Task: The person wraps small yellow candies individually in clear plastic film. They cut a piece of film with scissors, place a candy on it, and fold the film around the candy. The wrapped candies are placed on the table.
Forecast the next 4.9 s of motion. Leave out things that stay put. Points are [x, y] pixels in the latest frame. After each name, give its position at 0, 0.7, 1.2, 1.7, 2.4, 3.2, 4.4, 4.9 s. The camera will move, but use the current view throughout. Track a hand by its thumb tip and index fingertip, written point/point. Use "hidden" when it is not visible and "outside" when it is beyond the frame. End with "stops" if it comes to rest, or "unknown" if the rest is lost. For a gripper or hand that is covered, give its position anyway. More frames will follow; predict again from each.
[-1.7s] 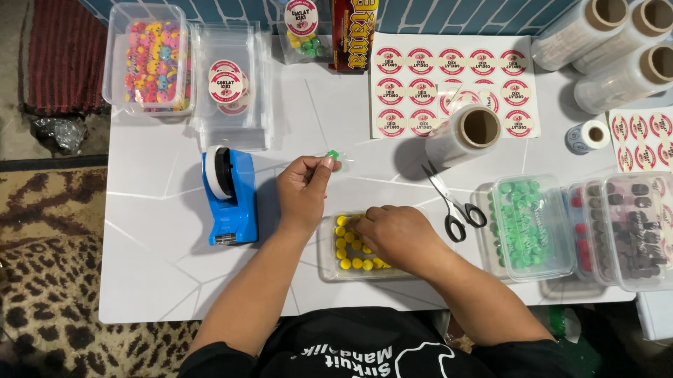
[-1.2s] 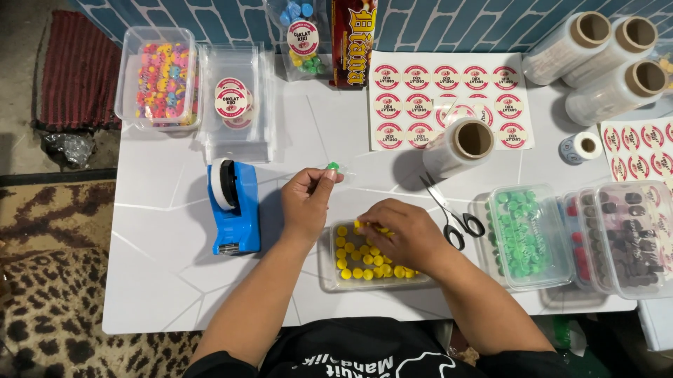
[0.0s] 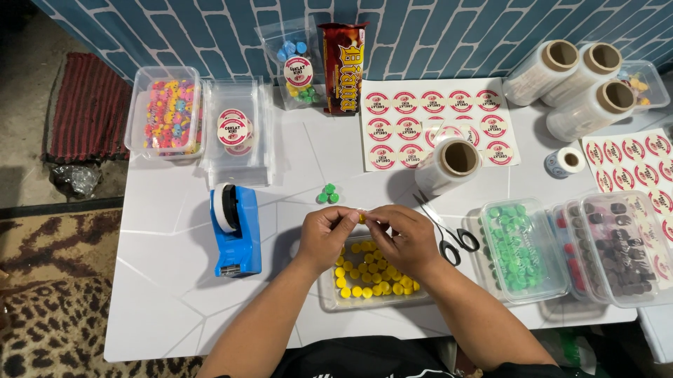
small piece of clear plastic film: [360, 215] [362, 214] [367, 216] [368, 217] [372, 213] [374, 217] [367, 226] [366, 224]
left hand: [360, 210]/[365, 215] [368, 217]/[366, 210] [363, 216]/[364, 209] [362, 216]/[361, 217] [372, 228]/[370, 220] stops
right hand: [367, 218]/[366, 216] [371, 227]/[379, 191] [370, 220]/[384, 195] [371, 220]/[389, 202] [373, 215]/[392, 203] [376, 216]/[385, 202] [372, 225]/[387, 211] [370, 227]/[385, 211]

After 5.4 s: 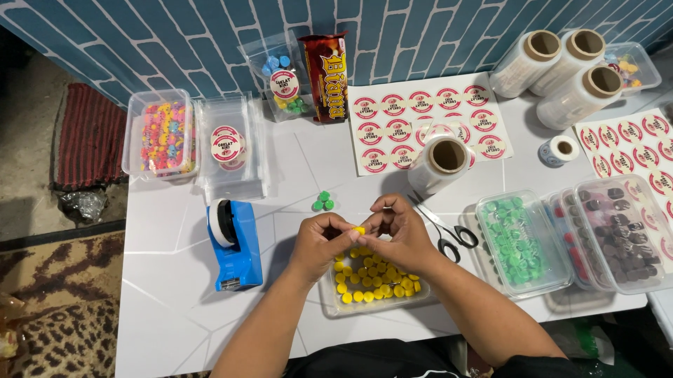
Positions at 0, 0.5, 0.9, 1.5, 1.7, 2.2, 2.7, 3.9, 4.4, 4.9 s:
small yellow candy: [360, 230] [362, 229] [364, 229] [369, 221] [369, 221] [371, 221] [363, 225] [344, 217] [352, 220] [351, 221]
small piece of clear plastic film: [359, 230] [361, 229] [362, 229] [368, 221] [368, 221] [370, 221] [362, 226] [346, 217] [353, 220] [353, 221]
left hand: [363, 233]/[356, 229] [359, 232]/[357, 221] [359, 231]/[359, 232] [364, 232]/[363, 231] [363, 232]/[363, 229] [360, 248]/[367, 228] [358, 227]/[354, 227] [345, 215]/[341, 223] [352, 219]/[347, 232] [349, 218]/[341, 234]
right hand: [357, 242]/[373, 211] [362, 237]/[375, 211] [364, 237]/[375, 214] [367, 228]/[383, 205] [370, 228]/[383, 201] [375, 219]/[384, 197] [366, 226]/[379, 206] [368, 223]/[366, 204] [353, 233]/[352, 233] [355, 236]/[354, 230]

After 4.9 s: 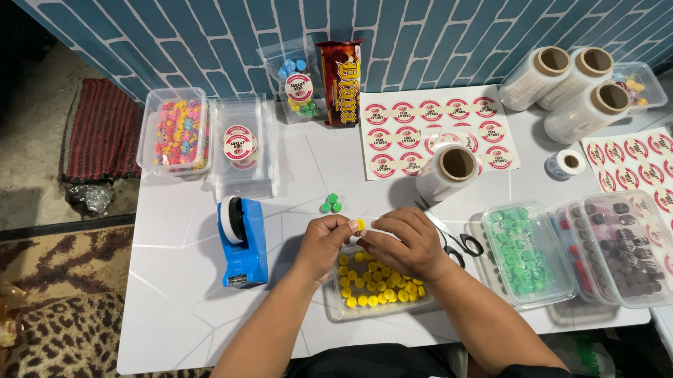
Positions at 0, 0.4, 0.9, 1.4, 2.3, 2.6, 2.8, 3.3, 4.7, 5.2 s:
left hand: [358, 221]/[349, 238] [362, 222]/[353, 239] [357, 223]/[354, 234] [361, 222]/[357, 238] [359, 223]/[356, 237] [361, 222]/[358, 238] stops

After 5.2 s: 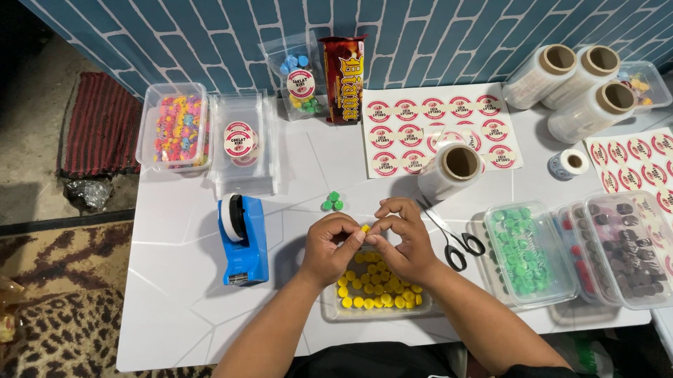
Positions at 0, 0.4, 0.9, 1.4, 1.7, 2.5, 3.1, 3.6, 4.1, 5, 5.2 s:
small yellow candy: [365, 229] [370, 235] [370, 242] [360, 231] [364, 232] [365, 221] [361, 220] [372, 230] [371, 233] [368, 224] [367, 222]
left hand: [364, 229]/[362, 239] [370, 239]/[367, 243] [374, 246]/[370, 244] [364, 234]/[359, 234] [368, 235]/[362, 235] [367, 227]/[360, 226] [363, 224]/[362, 228] [375, 236]/[370, 238] [373, 238]/[368, 241] [368, 231]/[367, 233] [370, 227]/[367, 231]
right hand: [368, 233]/[373, 236] [371, 235]/[390, 216] [372, 255]/[379, 209] [374, 238]/[370, 229] [371, 234]/[372, 234] [375, 223]/[371, 225] [389, 221]/[386, 216] [373, 236]/[372, 231] [379, 237]/[374, 227] [377, 224]/[372, 227] [374, 228]/[372, 228]

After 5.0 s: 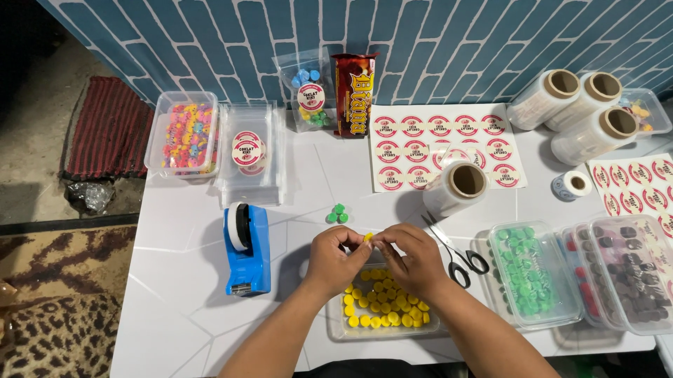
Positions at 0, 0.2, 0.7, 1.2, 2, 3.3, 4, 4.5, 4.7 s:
small yellow candy: [368, 237] [368, 236] [368, 234] [366, 241] [380, 251] [379, 250] [371, 247] [382, 250] [380, 251]
small piece of clear plastic film: [369, 237] [369, 236] [369, 234] [368, 241] [380, 251] [379, 250] [372, 247] [382, 249] [380, 249]
left hand: [368, 244]/[367, 246] [370, 241]/[368, 244] [370, 238]/[366, 244] [367, 244]/[365, 246] [378, 255]/[384, 236] [375, 253]/[383, 242] [370, 249]/[373, 241] [370, 253]/[383, 240] [375, 252]/[382, 241]
right hand: [377, 238]/[373, 241] [375, 242]/[372, 242] [379, 248]/[371, 239] [373, 250]/[370, 237] [381, 249]/[379, 253] [377, 253]/[381, 254] [372, 255]/[373, 255] [380, 255]/[382, 254] [377, 253]/[378, 254]

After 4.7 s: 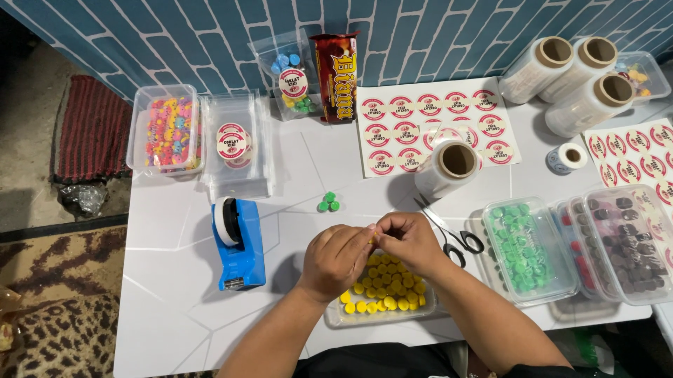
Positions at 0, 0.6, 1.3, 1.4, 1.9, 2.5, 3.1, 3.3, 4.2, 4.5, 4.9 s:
small yellow candy: [374, 238] [367, 242] [368, 239] [367, 238] [368, 237] [368, 243] [370, 245] [369, 240] [366, 218] [362, 220] [360, 220]
small piece of clear plastic film: [374, 237] [369, 242] [368, 239] [367, 238] [368, 237] [369, 243] [370, 245] [369, 240] [366, 218] [362, 220] [360, 220]
left hand: [369, 241]/[375, 228] [372, 245]/[377, 230] [361, 242]/[372, 230] [360, 242]/[369, 230] [365, 241]/[372, 228] [370, 242]/[376, 229] [374, 247]/[379, 236] [373, 248]/[372, 227] [208, 277]/[210, 273] [209, 280]/[213, 279] [198, 288]/[208, 291]
right hand: [372, 241]/[373, 242] [370, 240]/[371, 247] [366, 241]/[372, 243] [371, 241]/[372, 244] [371, 241]/[376, 242] [369, 240]/[371, 247] [372, 245]/[374, 250] [370, 245]/[374, 248] [373, 221]/[370, 222] [371, 223]/[368, 224] [368, 224]/[365, 224]

